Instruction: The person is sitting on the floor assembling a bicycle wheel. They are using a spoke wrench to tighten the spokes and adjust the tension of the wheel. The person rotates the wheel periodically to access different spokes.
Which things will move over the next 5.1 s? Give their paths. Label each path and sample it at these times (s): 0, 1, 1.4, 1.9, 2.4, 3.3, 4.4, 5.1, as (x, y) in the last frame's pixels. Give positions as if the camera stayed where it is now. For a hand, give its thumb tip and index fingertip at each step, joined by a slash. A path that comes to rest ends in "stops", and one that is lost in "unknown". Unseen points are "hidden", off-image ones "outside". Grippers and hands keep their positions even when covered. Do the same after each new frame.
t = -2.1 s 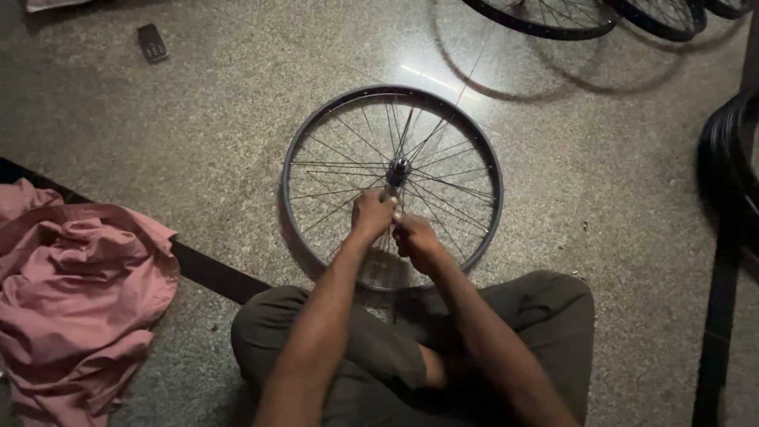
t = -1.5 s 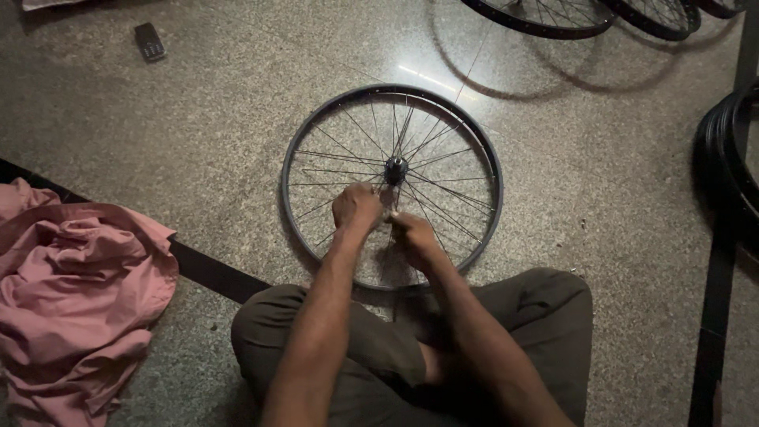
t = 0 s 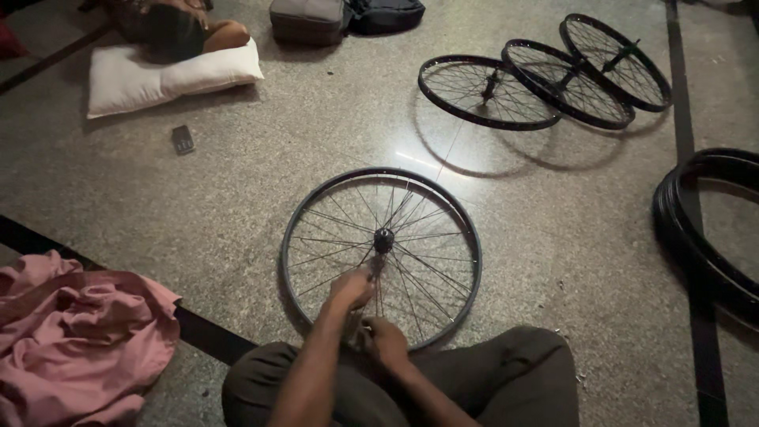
partly laced black bicycle wheel: (382, 254) (384, 252) (385, 255) (352, 247) (342, 231) (342, 233) (355, 240) (356, 250)
left hand: (372, 289)/(367, 283) (406, 329)/(400, 324) (407, 333)/(399, 325) (396, 314)/(389, 309) (388, 300)/(380, 294) (388, 301)/(380, 295) (366, 266)/(364, 252) (362, 268)/(352, 265)
right hand: (366, 329)/(365, 319) (417, 317)/(416, 308) (422, 308)/(426, 303) (405, 285)/(408, 280) (402, 274)/(400, 272) (398, 277)/(395, 277) (380, 304)/(380, 298) (398, 303)/(396, 305)

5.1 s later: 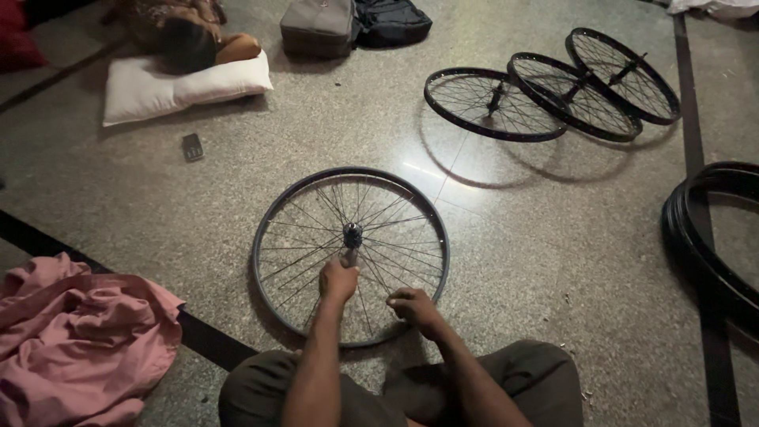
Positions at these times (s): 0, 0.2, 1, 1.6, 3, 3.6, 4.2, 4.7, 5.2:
partly laced black bicycle wheel: (351, 250) (350, 250) (350, 251) (348, 258) (336, 239) (334, 247) (337, 241) (339, 251) (346, 253)
left hand: (357, 268)/(347, 265) (343, 266)/(334, 259) (357, 279)/(353, 279) (368, 336)/(363, 335) (386, 312)/(378, 310) (336, 259)/(329, 251) (325, 242)/(316, 233) (322, 258)/(318, 251) (291, 272)/(289, 271)
right hand: (391, 303)/(389, 305) (388, 305)/(386, 306) (379, 316)/(378, 315) (390, 311)/(397, 312) (376, 292)/(378, 294) (369, 291)/(371, 294) (366, 295)/(372, 298) (372, 299)/(376, 300) (375, 305)/(378, 304)

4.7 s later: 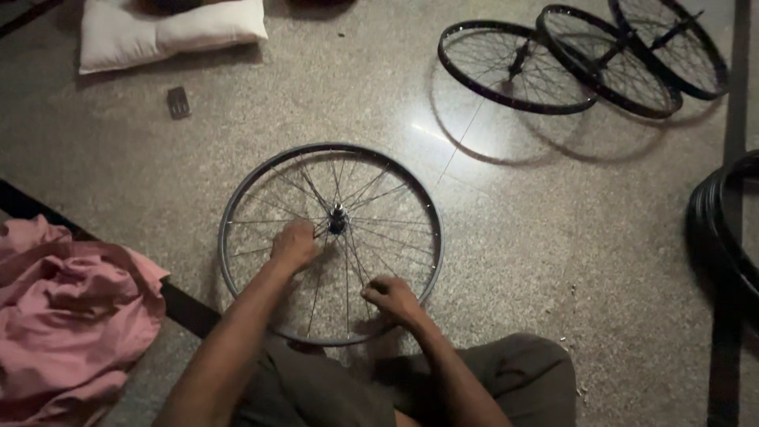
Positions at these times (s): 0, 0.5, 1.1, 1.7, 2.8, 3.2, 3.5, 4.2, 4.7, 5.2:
left hand: (314, 243)/(310, 235) (279, 257)/(277, 256) (363, 287)/(359, 284) (380, 319)/(369, 314) (389, 308)/(379, 310) (392, 297)/(385, 301) (401, 295)/(397, 300) (399, 297)/(394, 292) (402, 294)/(393, 290) (400, 294)/(391, 286)
right hand: (364, 292)/(369, 292) (368, 299)/(371, 296) (373, 313)/(378, 306) (397, 318)/(400, 315) (411, 291)/(412, 283) (446, 311)/(438, 306) (433, 307)/(427, 306) (429, 313)/(424, 308) (417, 316)/(415, 312) (414, 317)/(416, 311)

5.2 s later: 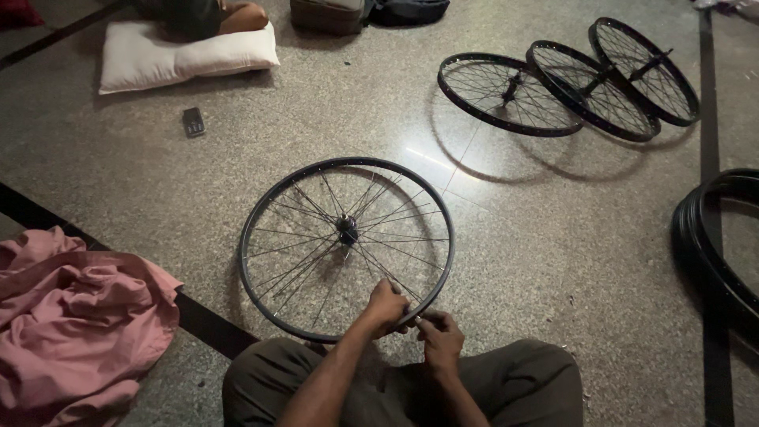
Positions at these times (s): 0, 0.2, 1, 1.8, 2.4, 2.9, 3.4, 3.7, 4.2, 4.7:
left hand: (408, 297)/(398, 290) (408, 299)/(397, 291) (400, 306)/(398, 297) (413, 302)/(404, 308) (403, 293)/(398, 302) (410, 303)/(402, 309) (408, 306)/(400, 309) (405, 309)/(398, 310) (395, 332)/(385, 331) (371, 329)/(365, 325)
right hand: (421, 319)/(422, 314) (413, 320)/(415, 316) (411, 318)/(415, 314) (411, 314)/(414, 309) (412, 315)/(416, 312) (412, 315)/(413, 310) (412, 317)/(412, 312) (411, 319)/(411, 316) (453, 311)/(449, 303) (453, 292)/(448, 287)

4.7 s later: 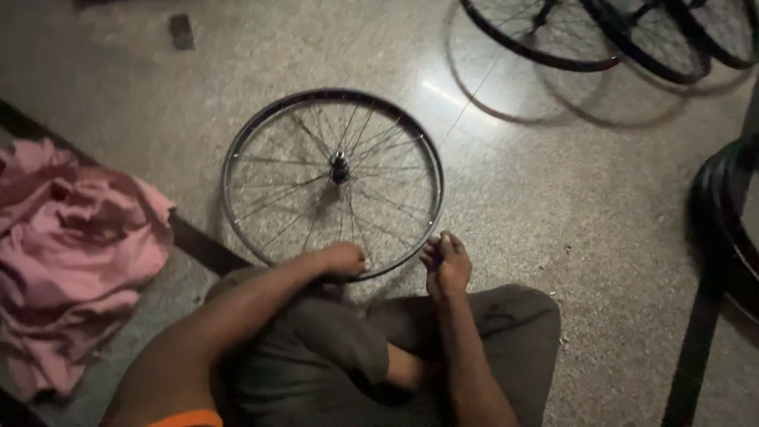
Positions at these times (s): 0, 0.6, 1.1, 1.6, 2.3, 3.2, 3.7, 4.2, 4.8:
left hand: (362, 270)/(358, 266) (365, 250)/(363, 245) (368, 262)/(368, 259) (389, 256)/(388, 250) (396, 260)/(392, 265) (399, 255)/(393, 261) (404, 250)/(399, 258) (398, 252)/(396, 259) (401, 249)/(394, 250)
right hand: (447, 238)/(443, 233) (429, 233)/(426, 229) (400, 270)/(398, 266) (398, 268)/(401, 264) (397, 270)/(403, 267) (398, 269)/(403, 267) (404, 265)/(406, 260) stops

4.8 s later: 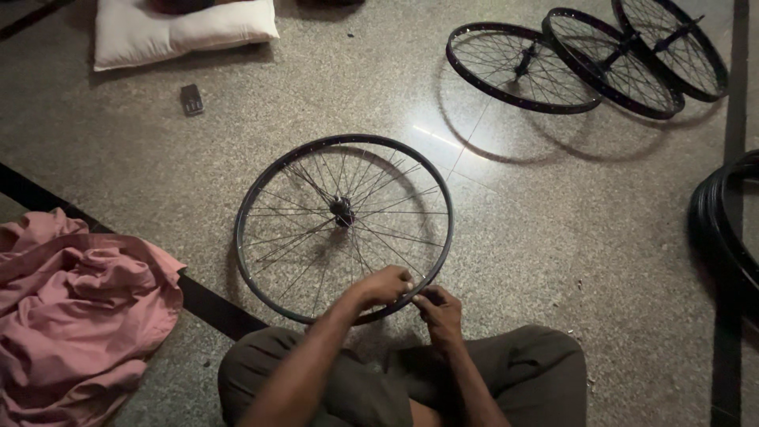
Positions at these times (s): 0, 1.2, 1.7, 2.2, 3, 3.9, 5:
left hand: (414, 285)/(406, 286) (412, 284)/(404, 286) (405, 297)/(401, 293) (372, 248)/(360, 253) (365, 230)/(368, 239) (363, 231)/(366, 238) (403, 288)/(383, 280)
right hand: (415, 297)/(416, 294) (410, 303)/(411, 297) (404, 306)/(405, 303) (398, 261)/(401, 255) (384, 206)/(376, 210) (367, 194)/(365, 193) (424, 283)/(418, 280)

